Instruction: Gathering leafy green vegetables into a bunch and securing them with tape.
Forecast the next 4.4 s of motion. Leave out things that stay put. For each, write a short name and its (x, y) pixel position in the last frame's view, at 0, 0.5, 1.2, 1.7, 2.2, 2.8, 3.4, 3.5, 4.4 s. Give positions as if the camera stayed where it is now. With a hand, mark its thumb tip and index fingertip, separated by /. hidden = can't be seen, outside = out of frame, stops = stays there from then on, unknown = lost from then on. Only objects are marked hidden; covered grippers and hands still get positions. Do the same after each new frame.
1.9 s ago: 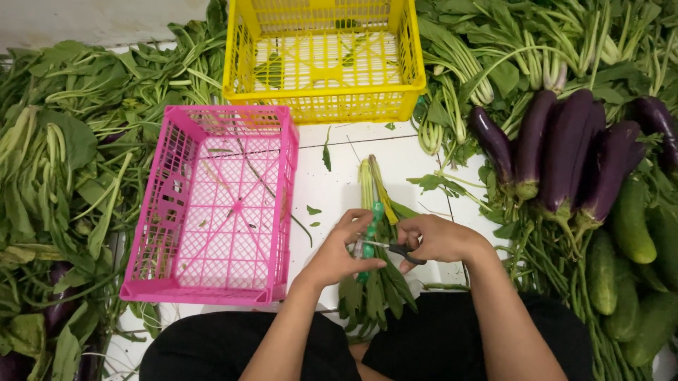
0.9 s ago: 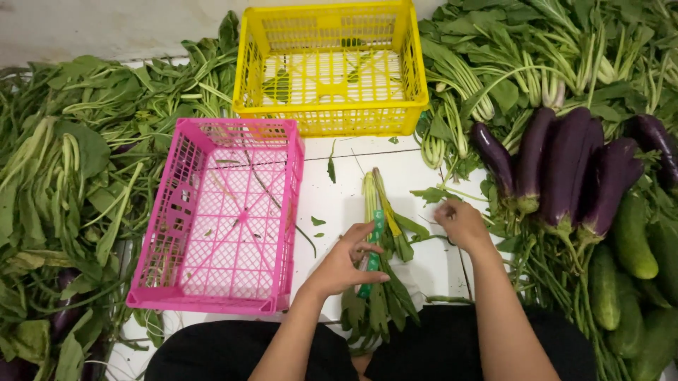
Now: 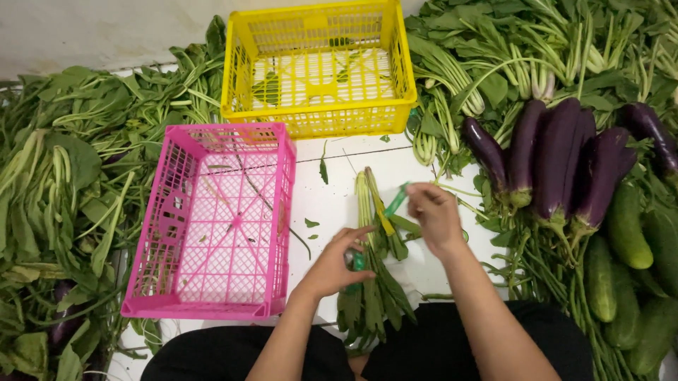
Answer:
roll of green tape: (354, 270) (320, 269) stops
strip of green tape: (396, 201) (413, 189) (399, 179) (388, 180) (390, 190) (392, 189) (394, 187) (396, 184) (349, 218)
bunch of greens with a yellow leaf: (375, 265) (375, 265) (367, 254) (393, 268) (339, 304) (348, 291) (353, 292) (353, 292) (355, 297)
left hand: (375, 280)/(371, 229) (344, 232)/(343, 219) (320, 215)/(333, 210) (305, 210)/(330, 199) (290, 211)/(315, 213) (308, 214)/(321, 202) (325, 218)/(337, 206) (325, 218)/(336, 206) (324, 217)/(333, 202)
right hand: (410, 193)/(406, 189) (377, 219)/(405, 185) (367, 221)/(403, 184) (366, 239)/(389, 187) (375, 234)/(403, 190) (381, 220)/(409, 183) (382, 224)/(400, 188) (381, 223)/(403, 186) (355, 266)/(364, 216)

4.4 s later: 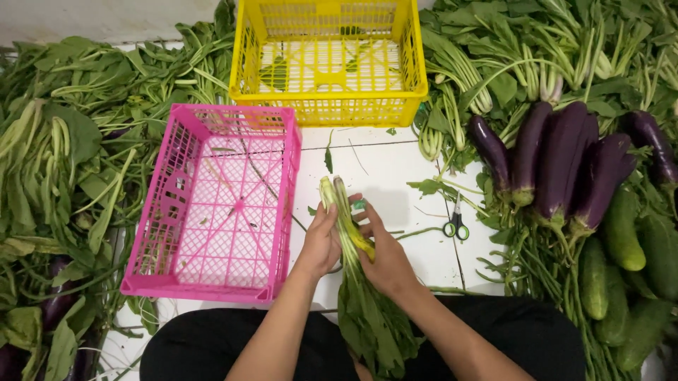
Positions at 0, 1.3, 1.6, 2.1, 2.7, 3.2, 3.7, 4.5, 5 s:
strip of green tape: (357, 204) (364, 205) (357, 201) (356, 202) (348, 202) (352, 203) (352, 214) (356, 217) (324, 195)
bunch of greens with a yellow leaf: (363, 280) (364, 286) (367, 283) (363, 280) (365, 277) (369, 278) (368, 279) (368, 283) (359, 265)
left hand: (333, 202)/(341, 188) (338, 206)/(354, 202) (348, 218)/(354, 215) (334, 208)/(350, 205) (330, 202)/(350, 198) (331, 204)/(351, 196) (338, 204)/(365, 188) (341, 194)/(371, 227) (307, 190)/(331, 204)
right hand: (361, 252)/(371, 203) (375, 204)/(379, 198) (367, 202)/(370, 199) (363, 207)/(366, 202) (377, 190)/(364, 194) (370, 200)/(368, 202) (371, 203)/(370, 208) (369, 206)/(367, 203) (364, 215)/(355, 221)

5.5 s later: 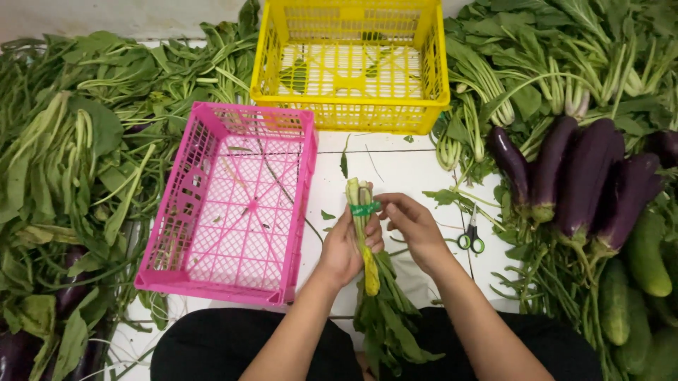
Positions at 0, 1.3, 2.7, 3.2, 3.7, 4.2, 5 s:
strip of green tape: (364, 210) (373, 240) (367, 218) (369, 222) (369, 231) (368, 240) (373, 247)
bunch of greens with a yellow leaf: (376, 280) (377, 291) (377, 286) (377, 287) (375, 290) (377, 296) (377, 300)
left hand: (345, 201)/(378, 197) (367, 216)/(393, 233) (348, 202)/(389, 198) (369, 214)/(389, 217) (350, 206)/(396, 200) (350, 208)/(390, 236) (362, 212)/(408, 227)
right hand: (388, 204)/(377, 198) (383, 230)/(388, 215) (378, 218)/(379, 213) (375, 222)/(376, 219) (373, 227)/(375, 221) (371, 235)/(381, 219) (384, 234)/(371, 217)

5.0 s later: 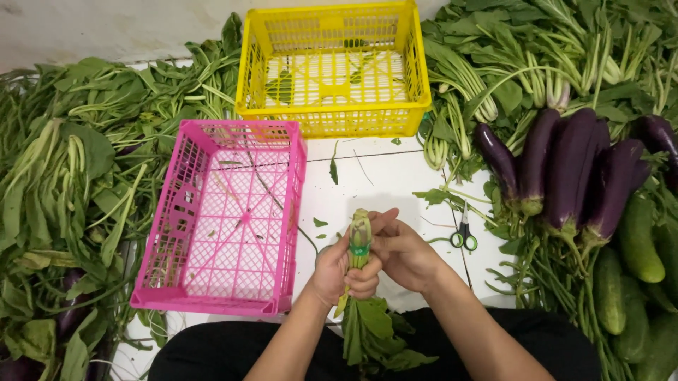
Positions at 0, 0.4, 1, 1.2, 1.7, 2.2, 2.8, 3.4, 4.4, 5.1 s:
strip of green tape: (359, 250) (360, 245) (354, 230) (355, 232) (353, 232) (360, 236) (361, 246) (337, 216) (364, 144) (244, 136)
bunch of greens with a yellow leaf: (364, 303) (365, 301) (363, 290) (363, 290) (363, 291) (365, 293) (367, 300) (358, 283) (361, 249) (239, 231)
left hand: (346, 216)/(389, 228) (343, 216)/(385, 224) (334, 212)/(370, 193) (337, 214)/(375, 197) (334, 212)/(370, 191) (343, 214)/(381, 196) (345, 216)/(384, 229) (322, 206)/(346, 213) (316, 200)/(356, 208) (249, 237)/(230, 219)
right hand: (370, 237)/(358, 220) (368, 231)/(361, 216) (366, 227)/(365, 220) (367, 226)/(367, 224) (364, 229)/(361, 226) (365, 231)/(369, 231) (371, 235)/(355, 207) (366, 224)/(354, 239) (342, 208)/(352, 201) (217, 187)/(240, 180)

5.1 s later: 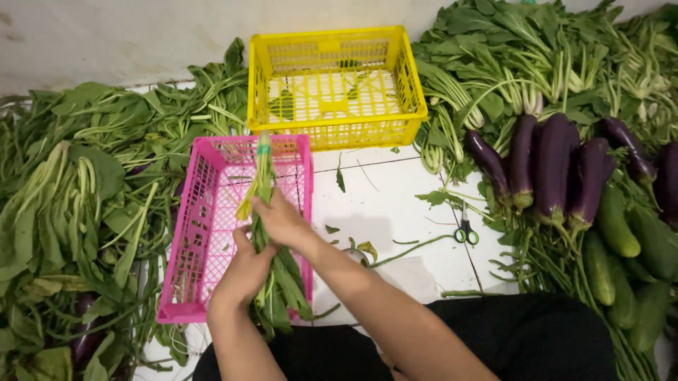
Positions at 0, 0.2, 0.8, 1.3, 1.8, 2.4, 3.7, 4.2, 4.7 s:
strip of green tape: (263, 150) (273, 169) (284, 169) (291, 172) stops
bunch of greens with a yellow leaf: (267, 238) (275, 247) (286, 236) (292, 237) (292, 233) (287, 245) stops
pale-stemmed leafy green: hidden hidden hidden hidden hidden (482, 87) (473, 64) (506, 76) (618, 72)
left hand: (279, 243)/(255, 228) (275, 245)/(263, 231) (281, 247)/(275, 231) (292, 249)/(285, 237) (301, 249)/(285, 235) (369, 242)/(378, 225) (365, 228)/(371, 219) stops
right hand: (246, 198)/(261, 192) (252, 207)/(264, 204) (269, 213)/(288, 202) (260, 216)/(263, 206) (252, 217)/(266, 207) (384, 215)/(386, 215) (502, 93)/(512, 84) (589, 94)/(591, 86) outside

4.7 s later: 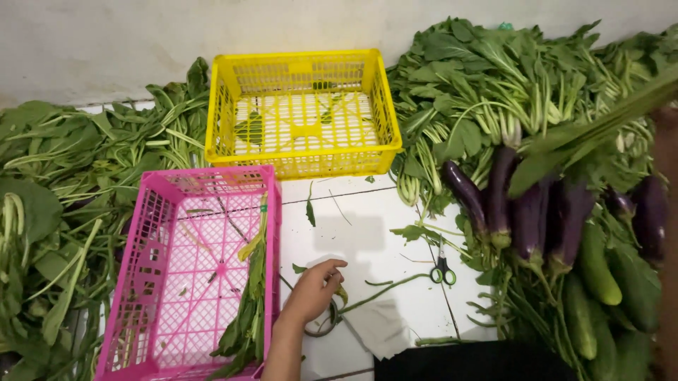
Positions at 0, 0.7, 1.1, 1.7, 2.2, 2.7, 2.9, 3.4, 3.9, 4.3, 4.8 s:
pale-stemmed leafy green: (599, 127) (379, 295) (357, 301) (344, 294) (340, 326) (346, 303) (352, 286) (354, 265) (354, 268) (353, 271) (347, 280)
thin-stemmed leafy green: hidden hidden hidden hidden hidden hidden hidden hidden (458, 116) (458, 111) (471, 101)
left hand: (337, 279)/(344, 266) (376, 277)/(374, 270) (373, 275)/(369, 243) (296, 253)/(325, 227) (309, 266)/(311, 237) (316, 269)/(333, 231) (325, 259)/(332, 226) (326, 251)/(338, 225) (324, 252)/(336, 223) (323, 253)/(337, 224) (310, 243)/(331, 235)
right hand: (671, 102)/(666, 84) (397, 203)/(379, 184) (381, 223)/(373, 205) (358, 298)/(351, 277) (373, 327)/(366, 291) (472, 178)/(465, 172) (481, 155)/(464, 129) (462, 155)/(470, 155) (485, 140)/(485, 135) (478, 124)/(489, 138) (530, 81)/(531, 78)

